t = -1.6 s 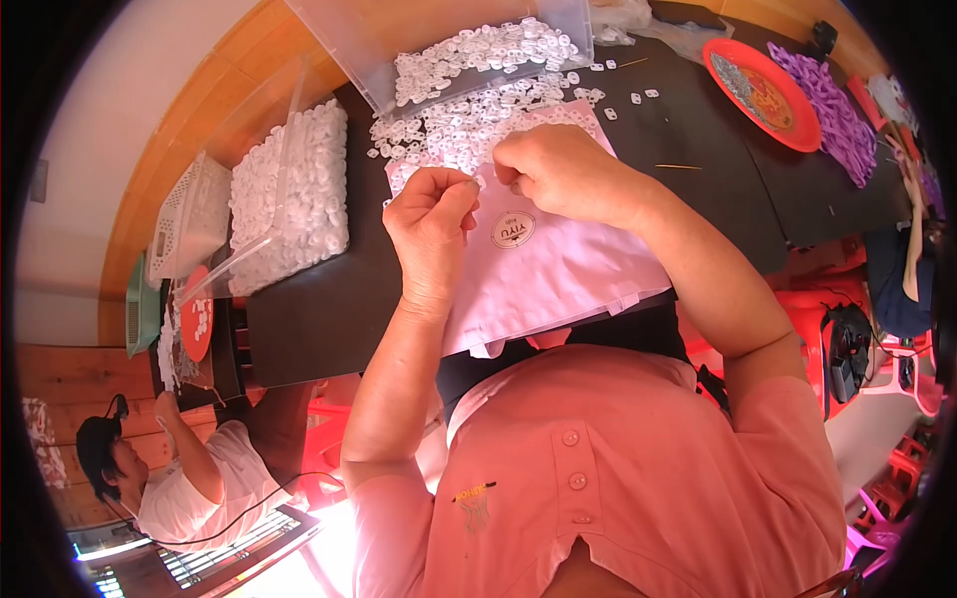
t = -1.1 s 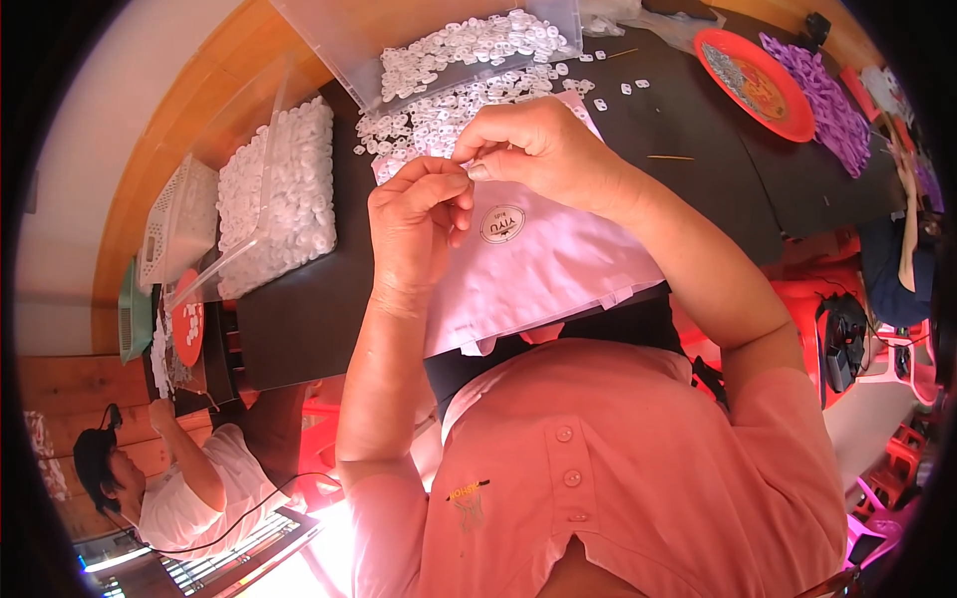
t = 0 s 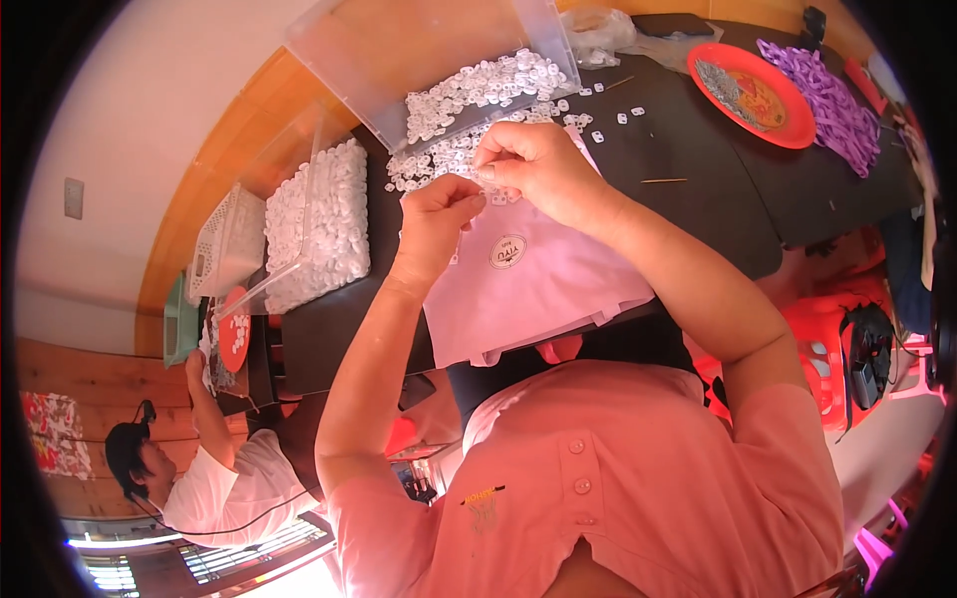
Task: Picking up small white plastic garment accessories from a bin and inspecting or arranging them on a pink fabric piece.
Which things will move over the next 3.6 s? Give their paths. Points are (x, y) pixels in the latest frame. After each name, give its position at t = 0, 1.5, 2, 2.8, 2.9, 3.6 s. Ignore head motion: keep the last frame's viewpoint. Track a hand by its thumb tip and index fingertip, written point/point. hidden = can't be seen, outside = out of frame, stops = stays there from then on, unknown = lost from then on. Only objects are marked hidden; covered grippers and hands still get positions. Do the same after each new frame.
left hand: (481, 203)/(482, 201) (466, 193)/(471, 195) stops
right hand: (485, 171)/(487, 172) (486, 188)/(488, 180) (495, 184)/(488, 178) (493, 196)/(487, 194) (492, 196)/(486, 195) (496, 186)/(485, 181)

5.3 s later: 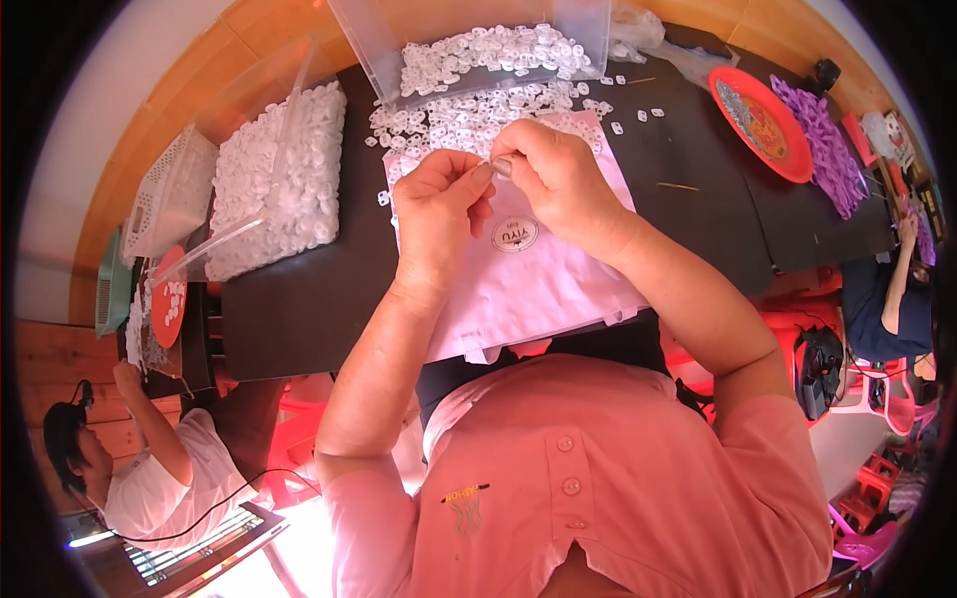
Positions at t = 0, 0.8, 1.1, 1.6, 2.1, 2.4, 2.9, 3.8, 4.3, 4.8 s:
small white plastic cord-lock piece: (490, 164) (383, 135) (386, 133) (415, 135) (437, 139) (439, 138) (454, 154) (483, 156) (476, 165) (478, 164)
small white plastic cord-lock piece: hidden hidden hidden hidden (448, 198) (441, 213) (485, 133) (485, 138) (484, 153) (492, 159)
left hand: (485, 168)/(488, 174) (382, 136)/(390, 141) (384, 134)/(392, 141) (414, 139)/(419, 143) (425, 142)/(435, 140) (430, 149)/(444, 146) (452, 158)/(457, 160) (486, 166)/(477, 146) (488, 178)/(483, 141) (487, 179)/(477, 152)
right hand: (510, 159)/(504, 153) (500, 142)/(488, 137) (483, 150)/(474, 143) (481, 147)/(475, 140) (457, 200)/(470, 193) (448, 217)/(454, 208) (495, 129)/(493, 140) (493, 139)/(497, 151) (491, 149)/(502, 168) (491, 141)/(494, 166)

